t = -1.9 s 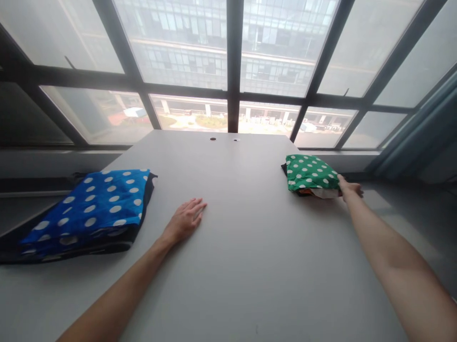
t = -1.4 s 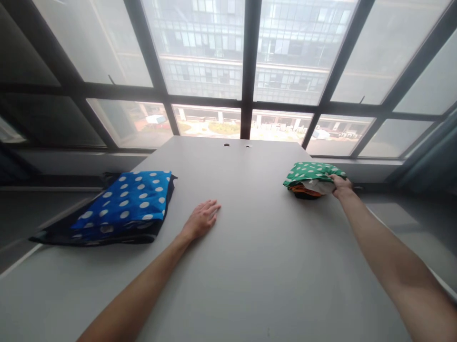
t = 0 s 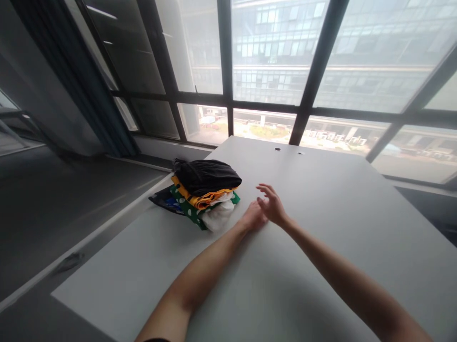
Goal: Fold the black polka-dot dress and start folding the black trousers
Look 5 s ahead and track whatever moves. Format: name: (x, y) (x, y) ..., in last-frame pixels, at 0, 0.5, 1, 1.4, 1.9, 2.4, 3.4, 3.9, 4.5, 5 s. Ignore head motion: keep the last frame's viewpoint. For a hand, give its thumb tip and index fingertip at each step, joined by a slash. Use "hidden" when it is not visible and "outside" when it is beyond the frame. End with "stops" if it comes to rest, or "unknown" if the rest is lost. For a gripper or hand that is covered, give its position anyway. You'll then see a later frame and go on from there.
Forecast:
left hand: (269, 214)/(273, 207) (269, 213)/(273, 206) (294, 225)/(298, 210) (303, 225)/(304, 212) (303, 225)/(305, 212) (303, 226)/(305, 212) (302, 225)/(305, 212) (302, 225)/(304, 213) (297, 220)/(299, 213) (227, 172)/(220, 157)
right hand: (259, 199)/(255, 190) (319, 217)/(315, 208) (305, 222)/(305, 209) (303, 224)/(302, 210) (303, 225)/(301, 211) stops

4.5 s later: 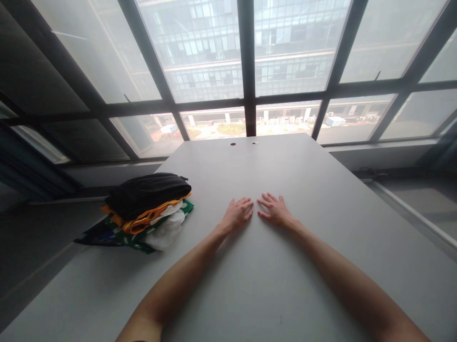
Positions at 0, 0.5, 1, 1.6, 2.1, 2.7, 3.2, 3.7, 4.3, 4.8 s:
black trousers: (147, 192) (147, 192) (147, 192) (147, 192) (154, 191) (158, 190) (165, 197) (217, 208) (222, 205) (259, 205)
left hand: (252, 211)/(254, 203) (165, 187)/(152, 172) (156, 206)/(149, 192) (158, 204)/(155, 192) (160, 198)/(158, 191) (159, 199)/(160, 197) (191, 188)/(195, 186) (278, 225)/(276, 231) (256, 217)/(252, 204) (233, 224)/(235, 207)

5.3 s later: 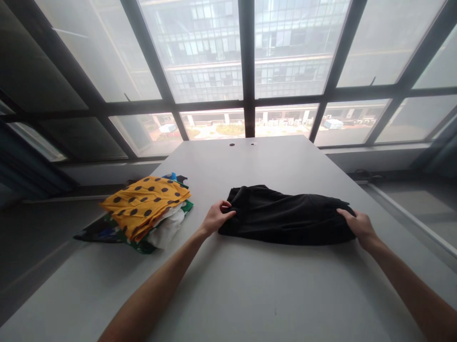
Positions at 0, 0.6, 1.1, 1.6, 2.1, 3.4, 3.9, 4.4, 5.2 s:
black trousers: (286, 217) (294, 221) (297, 222) (297, 222) (300, 222) (292, 227) (298, 224) (296, 216) (307, 222)
left hand: (236, 211)/(231, 207) (216, 225)/(217, 207) unknown
right hand: (337, 209)/(337, 213) (376, 222)/(386, 228) (383, 222)/(390, 226) (392, 222)/(394, 224) (394, 224)/(399, 226) (401, 214)/(402, 212) (380, 168)/(375, 169) (340, 179)/(339, 176) (339, 202)/(339, 195)

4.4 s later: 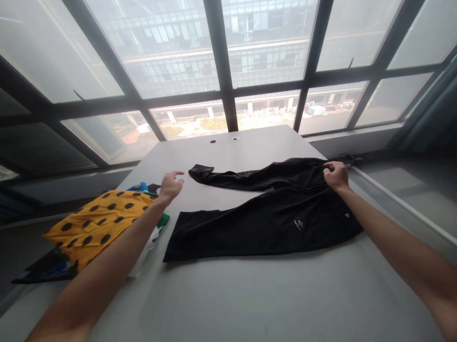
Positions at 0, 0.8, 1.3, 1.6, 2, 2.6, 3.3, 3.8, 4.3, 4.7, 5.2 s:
black trousers: (286, 211) (297, 216) (294, 216) (295, 214) (293, 211) (298, 211) (295, 212) (292, 213) (300, 214) (313, 228) (317, 228)
right hand: (326, 170)/(324, 167) (326, 194)/(325, 186) (327, 193)/(326, 186) (327, 192)/(328, 185) (327, 192)/(327, 185) (327, 190)/(326, 185) (326, 191)/(325, 185) (327, 191)/(326, 185) (331, 194)/(330, 187) (353, 205)/(351, 196) (358, 204)/(357, 195)

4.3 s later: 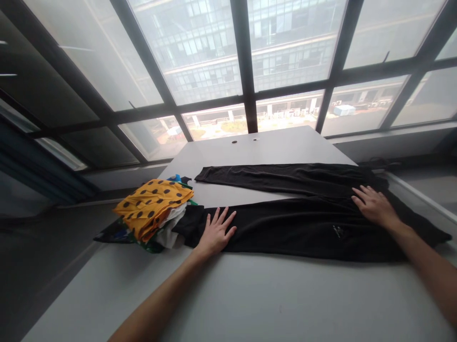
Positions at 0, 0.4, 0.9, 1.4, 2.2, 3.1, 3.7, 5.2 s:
stack of green, white and yellow folded clothes: (154, 209) (154, 209) (154, 209) (154, 209) (152, 206) (151, 192) stops
black trousers: (318, 215) (332, 230) (337, 231) (334, 228) (334, 228) (334, 228) (308, 238) (292, 239)
blue polka-dot garment on dark folded clothes: (116, 233) (116, 233) (116, 233) (116, 233) (114, 233) (130, 214) stops
left hand: (234, 228)/(236, 213) (239, 236)/(241, 218) (233, 214)/(232, 201) (235, 209)/(235, 198) (173, 222)/(166, 206) (225, 188)/(224, 180) (196, 212)/(194, 203) (230, 227)/(233, 212)
right hand: (353, 196)/(353, 190) (380, 209)/(378, 200) (385, 208)/(384, 198) (361, 212)/(360, 201) (365, 214)/(364, 204) (362, 194)/(365, 188) (331, 204)/(333, 194) (309, 220)/(310, 203)

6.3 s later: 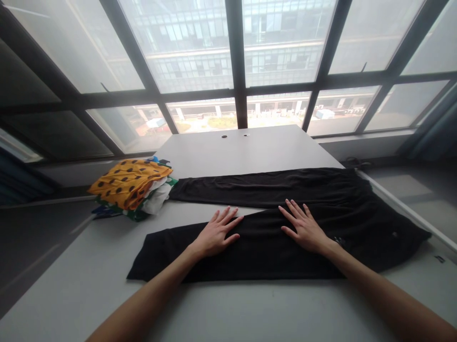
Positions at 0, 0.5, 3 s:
black trousers: (286, 226) (286, 226) (281, 191)
right hand: (282, 227)/(278, 207) (282, 227)/(278, 209) (415, 189)/(413, 186)

